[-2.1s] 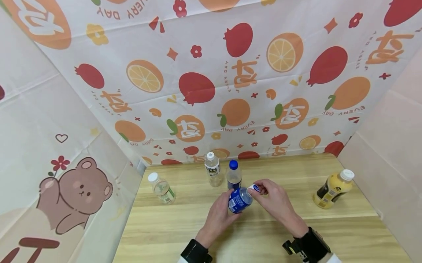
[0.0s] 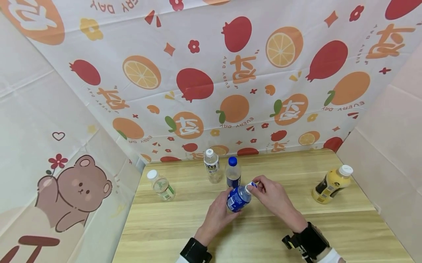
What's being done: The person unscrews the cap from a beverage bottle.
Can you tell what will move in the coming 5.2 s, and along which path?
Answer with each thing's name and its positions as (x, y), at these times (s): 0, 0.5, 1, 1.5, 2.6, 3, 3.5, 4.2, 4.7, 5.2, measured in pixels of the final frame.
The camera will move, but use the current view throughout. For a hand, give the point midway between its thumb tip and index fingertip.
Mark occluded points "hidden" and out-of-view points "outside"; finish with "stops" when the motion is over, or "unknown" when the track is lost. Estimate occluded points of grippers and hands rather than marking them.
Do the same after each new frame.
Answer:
clear bottle with wide blue label: (237, 200) (237, 201) (236, 202) (234, 203) (233, 203) (234, 203) (235, 202) (245, 200) (249, 200) (264, 184)
white cap with blue logo: (252, 186) (253, 188) (252, 190) (257, 188) (281, 204) stops
left hand: (235, 204) (236, 205) (234, 206) (233, 208) (231, 208) (232, 208) (234, 207) (246, 203) (249, 203) (231, 201)
right hand: (249, 188) (250, 189) (249, 192) (254, 190) (279, 208) (280, 210) (281, 201) (255, 195) (249, 196) (268, 179)

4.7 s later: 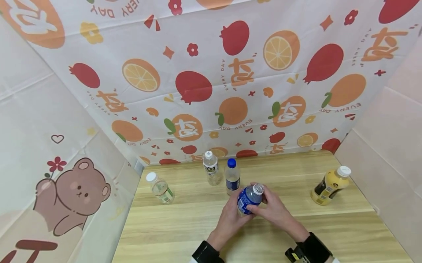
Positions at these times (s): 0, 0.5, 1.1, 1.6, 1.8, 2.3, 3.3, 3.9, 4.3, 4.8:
clear bottle with wide blue label: (248, 202) (263, 186) (275, 169) stops
left hand: (248, 204) (231, 203) (208, 202) (206, 205) (205, 205) (204, 205) (201, 204) stops
right hand: (248, 197) (267, 180) (276, 161) (275, 160) (275, 162) (277, 161) (249, 169) (229, 168) (228, 170) (231, 172)

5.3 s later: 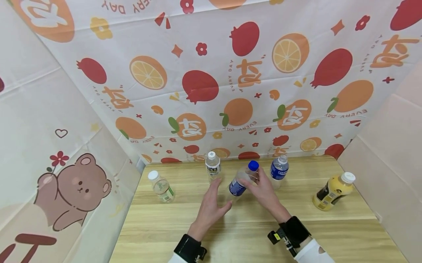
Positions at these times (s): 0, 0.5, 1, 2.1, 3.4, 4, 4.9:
slim clear bottle with dark blue label: (241, 183) (242, 184) (244, 186) (237, 194) (239, 199) stops
solid blue bottle cap: (253, 166) (259, 167) (259, 171) (254, 180) (256, 184) stops
left hand: (225, 193) (236, 189) (241, 190) (234, 200) (235, 206) (236, 207) (235, 209)
right hand: (244, 175) (247, 176) (248, 180) (254, 179) (252, 188) stops

